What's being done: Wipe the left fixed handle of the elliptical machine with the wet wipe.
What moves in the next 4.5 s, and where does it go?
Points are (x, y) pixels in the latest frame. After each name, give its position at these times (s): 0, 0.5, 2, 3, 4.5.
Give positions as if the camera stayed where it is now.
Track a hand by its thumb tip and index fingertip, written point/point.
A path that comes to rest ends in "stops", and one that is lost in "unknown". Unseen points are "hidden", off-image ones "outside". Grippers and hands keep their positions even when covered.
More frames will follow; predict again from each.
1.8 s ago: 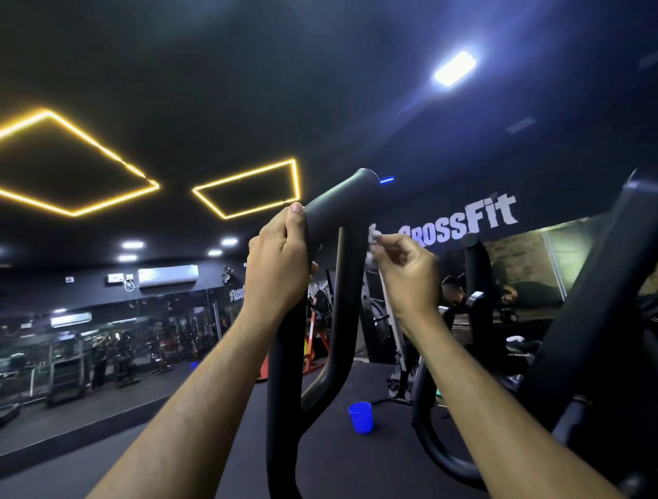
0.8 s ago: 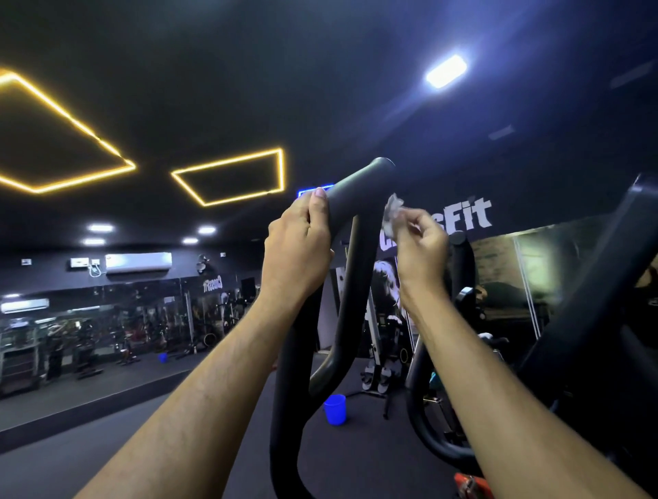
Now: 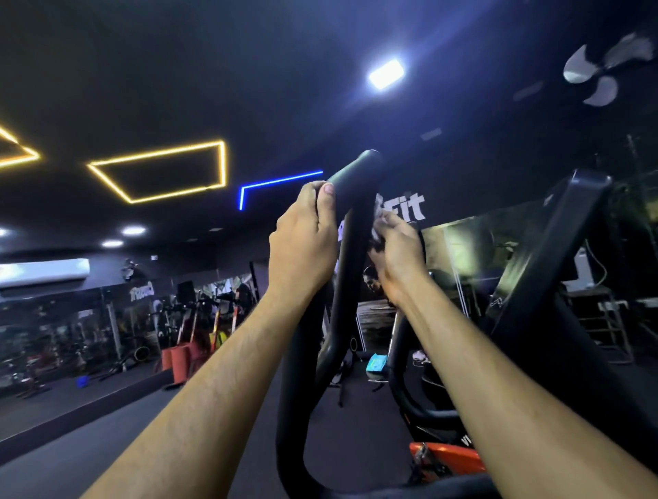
crumpled white wet wipe: (378, 211) (379, 222) (377, 228) (364, 223) (341, 225)
left hand: (323, 186)/(333, 192) (330, 189)/(332, 181) (320, 195)/(321, 169) (316, 204)/(319, 178) (330, 218)/(318, 186)
right hand: (373, 224)/(361, 219) (369, 228)/(355, 231) (372, 230)/(360, 246) (367, 236)/(364, 238) (353, 232)/(347, 230)

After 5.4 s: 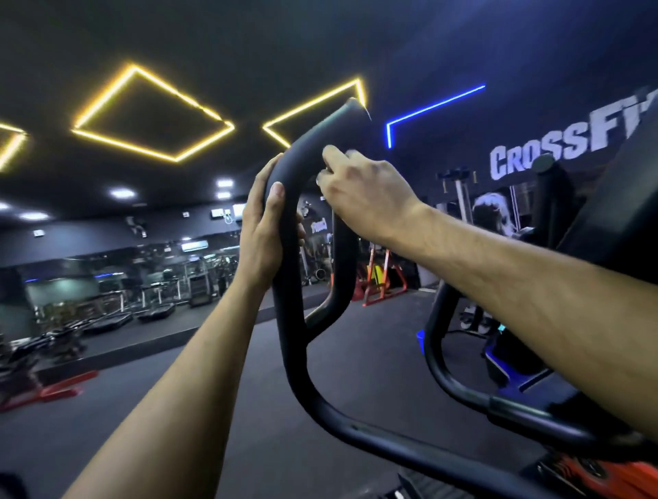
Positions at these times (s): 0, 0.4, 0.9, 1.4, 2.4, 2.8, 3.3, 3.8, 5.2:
crumpled white wet wipe: hidden hidden (310, 181) (319, 205) (311, 282) (308, 308) (324, 292) (339, 191) (339, 287)
right hand: (352, 197)/(341, 198) (347, 197)/(335, 196) (346, 174)/(349, 187) (346, 206)/(335, 205) (348, 280)/(339, 275) (318, 309)/(314, 309) (332, 292)/(330, 287) (344, 189)/(356, 197) (344, 275)/(347, 263)

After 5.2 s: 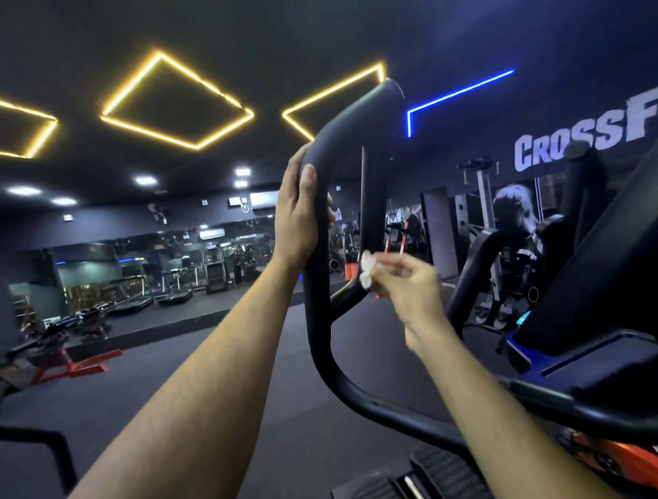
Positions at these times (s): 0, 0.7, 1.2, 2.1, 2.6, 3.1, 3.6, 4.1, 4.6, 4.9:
crumpled white wet wipe: (367, 269) (320, 163) (314, 165) (344, 171) (347, 176) (337, 206) (333, 207) (328, 156) (303, 183) (305, 187)
left hand: (306, 169)/(309, 153) (285, 177)/(329, 184) (284, 178)/(336, 199) (284, 181)/(334, 202) (285, 181)/(334, 203) (292, 180)/(311, 175) (280, 177)/(300, 167) (285, 184)/(305, 170) (286, 209)/(332, 241) (288, 211)/(336, 240)
right hand: (372, 256)/(375, 245) (332, 173)/(326, 160) (338, 152)/(330, 140) (347, 173)/(341, 166) (345, 181)/(343, 168) (338, 202)/(328, 203) (338, 186)/(331, 191) (338, 156)/(330, 142) (297, 179)/(300, 174) (304, 177)/(301, 172)

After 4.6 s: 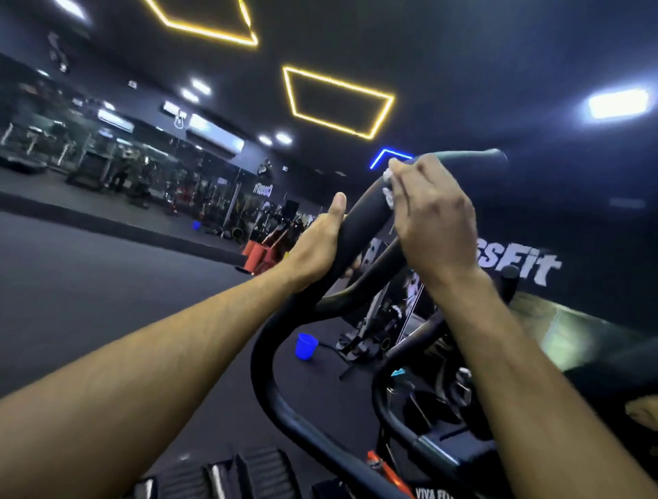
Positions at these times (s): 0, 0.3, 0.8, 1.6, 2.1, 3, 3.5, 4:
crumpled white wet wipe: (389, 187) (388, 192) (387, 206) (385, 228) (366, 253) (358, 262) (366, 268) (343, 283)
left hand: (338, 193)/(358, 250) (337, 196)/(358, 250) (340, 200)/(370, 245) (340, 198)/(365, 239) (341, 199)/(353, 239) (348, 202)/(340, 206) (324, 225)/(347, 260) (323, 231)/(343, 260)
right hand: (390, 181)/(389, 176) (398, 184)/(393, 175) (387, 205)/(373, 210) (381, 227)/(384, 228) (377, 244)/(373, 246) (361, 257)/(359, 259) (374, 265)/(367, 267) (351, 279)/(344, 280)

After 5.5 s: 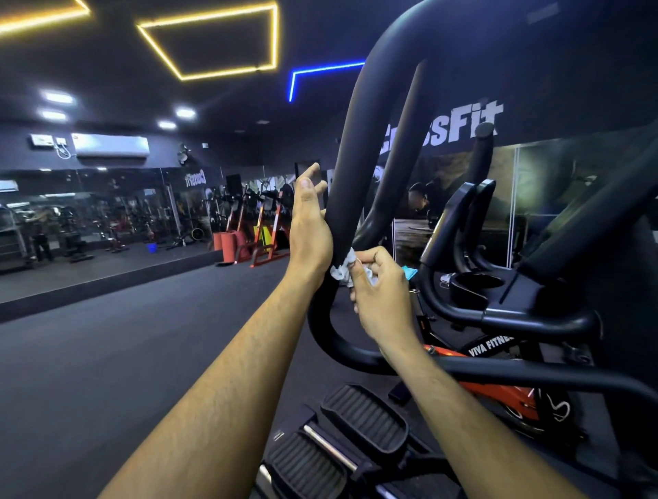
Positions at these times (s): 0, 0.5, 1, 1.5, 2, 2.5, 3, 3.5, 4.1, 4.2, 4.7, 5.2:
crumpled white wet wipe: (347, 270) (357, 219) (386, 132) (370, 136) (341, 187) (344, 196) (369, 91) hidden hidden hidden hidden (331, 225)
left hand: (304, 177)/(322, 163) (303, 183)/(322, 171) (309, 181)/(342, 181) (308, 187)/(348, 202) (309, 186)/(347, 219) (313, 190)/(356, 228) (309, 156)/(359, 198) (318, 166)/(358, 195) (315, 181)/(350, 192) (320, 191)/(345, 186) (321, 240)/(346, 245) (350, 241)/(361, 240)
right hand: (350, 260)/(350, 267) (365, 216)/(364, 220) (400, 121)/(394, 100) (376, 121)/(370, 120) (350, 182)/(351, 182) (362, 175)/(361, 174) (387, 84)/(385, 89) (387, 122)/(370, 142) (366, 148)/(354, 162) (351, 181)/(345, 190) (362, 185)/(358, 195) (340, 244)/(317, 240)

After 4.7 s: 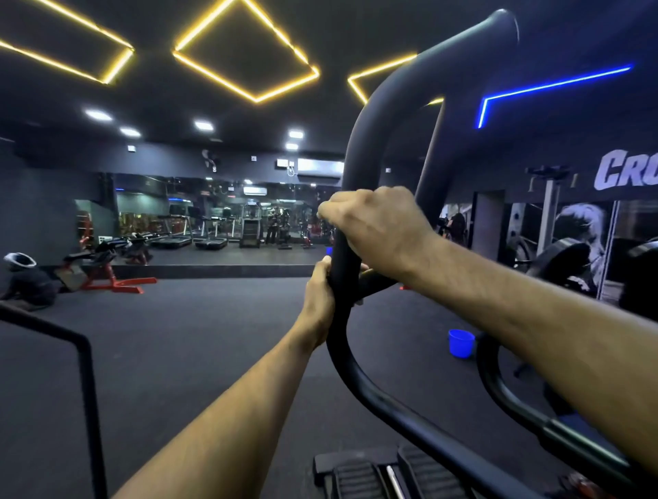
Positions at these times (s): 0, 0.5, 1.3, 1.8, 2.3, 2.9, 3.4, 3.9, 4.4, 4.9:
crumpled white wet wipe: hidden (334, 251) (383, 281) (412, 298) (355, 307) (362, 310) (354, 310) (326, 296) (352, 320) (333, 327)
left hand: (336, 263)/(360, 274) (347, 269)/(364, 271) (332, 307)/(348, 310) (329, 301)/(351, 317) (332, 303)/(345, 314) (331, 305)/(344, 314) (316, 295)/(320, 287) (290, 306)/(301, 294) (315, 310)/(347, 307) (312, 313)/(353, 320)
right hand: (352, 221)/(344, 228) (338, 269)/(317, 261) (332, 307)/(316, 301) (403, 295)/(406, 285) (359, 304)/(353, 301) (369, 306)/(365, 302) (347, 308)/(337, 296) (332, 291)/(315, 304) (352, 337)/(356, 321) (334, 337)/(334, 333)

